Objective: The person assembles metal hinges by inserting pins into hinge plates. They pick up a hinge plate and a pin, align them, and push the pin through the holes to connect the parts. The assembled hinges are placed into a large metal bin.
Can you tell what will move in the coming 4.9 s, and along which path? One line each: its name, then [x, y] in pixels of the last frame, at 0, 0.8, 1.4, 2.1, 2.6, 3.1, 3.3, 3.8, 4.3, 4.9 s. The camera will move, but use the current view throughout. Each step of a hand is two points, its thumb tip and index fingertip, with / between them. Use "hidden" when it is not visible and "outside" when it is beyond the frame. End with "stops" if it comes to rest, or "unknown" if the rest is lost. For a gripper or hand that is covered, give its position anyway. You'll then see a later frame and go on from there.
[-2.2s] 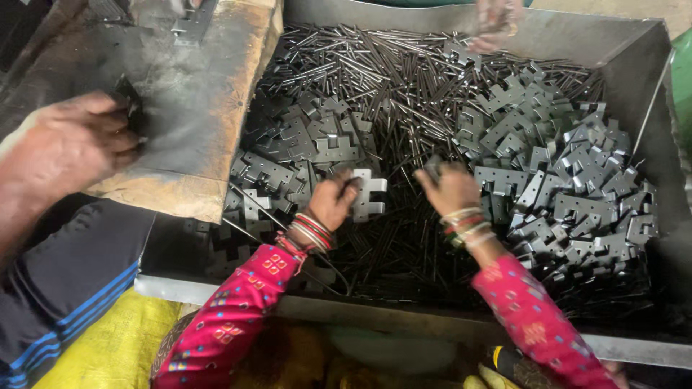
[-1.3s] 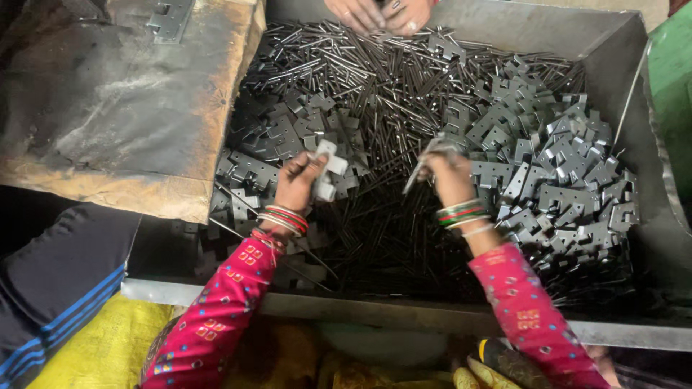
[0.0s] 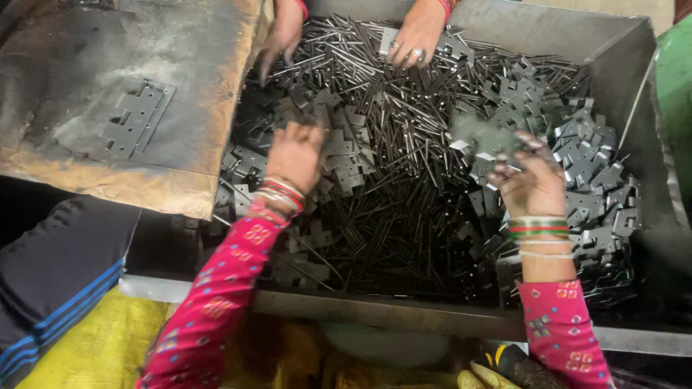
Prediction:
notched steel hinge plate: hidden [355, 168] [370, 181] [161, 100] [141, 114] [141, 114] [141, 114] [141, 114] [141, 114] hidden
notched steel hinge plate: [483, 139] [425, 163] [428, 193] [170, 101] [162, 112] [162, 112] [162, 112] [162, 112] [162, 112] hidden
notched steel hinge plate: hidden hidden hidden hidden [526, 170] [363, 213] [380, 195] [374, 200] [391, 202] [374, 211]
thin steel hinge pin: hidden hidden [428, 246] [160, 80] [156, 82] [156, 82] [156, 82] [156, 82] [156, 82] hidden
left hand: [315, 152]/[315, 126] [340, 164]/[341, 161] [367, 191]/[362, 168] [164, 119]/[145, 85] [288, 175]/[288, 176] [295, 185]/[286, 184] [310, 169]/[309, 169] [346, 193]/[353, 175] [341, 199]/[345, 187] [340, 189]/[333, 186]
right hand: [510, 156]/[512, 142] [427, 173]/[436, 165] [418, 188]/[404, 183] [470, 165]/[485, 160] [570, 146]/[529, 154] [377, 221]/[367, 205] [388, 210]/[384, 191] [388, 212]/[379, 194] [388, 210]/[393, 199] [381, 228]/[381, 204]

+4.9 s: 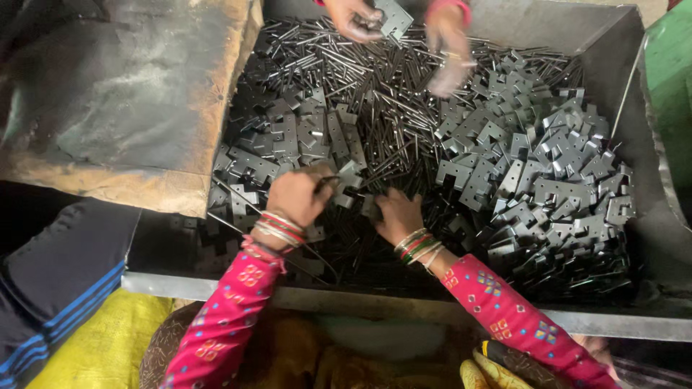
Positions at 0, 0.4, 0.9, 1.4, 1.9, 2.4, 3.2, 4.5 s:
notched steel hinge plate: [371, 206] [364, 197] [414, 194] [179, 98] [138, 124] [138, 124] [138, 124] hidden
notched steel hinge plate: [344, 183] [301, 169] [350, 180] [163, 94] [112, 126] [112, 126] [112, 126] hidden
notched steel hinge plate: hidden hidden hidden hidden hidden [487, 157] [453, 181] [129, 121]
notched steel hinge plate: hidden hidden hidden hidden hidden hidden [335, 183] [104, 121]
left hand: [334, 185]/[328, 182] [282, 154]/[304, 157] [353, 187]/[347, 170] [162, 132]/[155, 110] [309, 218]/[298, 215] [324, 206]/[333, 188] [325, 178]/[331, 178] [279, 163]/[278, 152]
right hand: [378, 223]/[378, 200] [377, 203]/[370, 194] [406, 174]/[390, 178] [428, 183]/[443, 166] [435, 189]/[439, 181] [533, 150]/[522, 151] [447, 192]/[457, 189] [456, 181]/[481, 181]

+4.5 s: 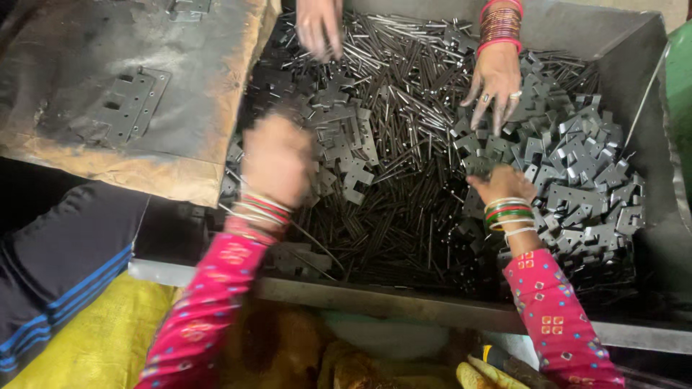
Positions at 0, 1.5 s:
left hand: [292, 157]/[291, 146] [333, 167]/[341, 164]
right hand: [467, 183]/[492, 184] [464, 178]/[452, 172]

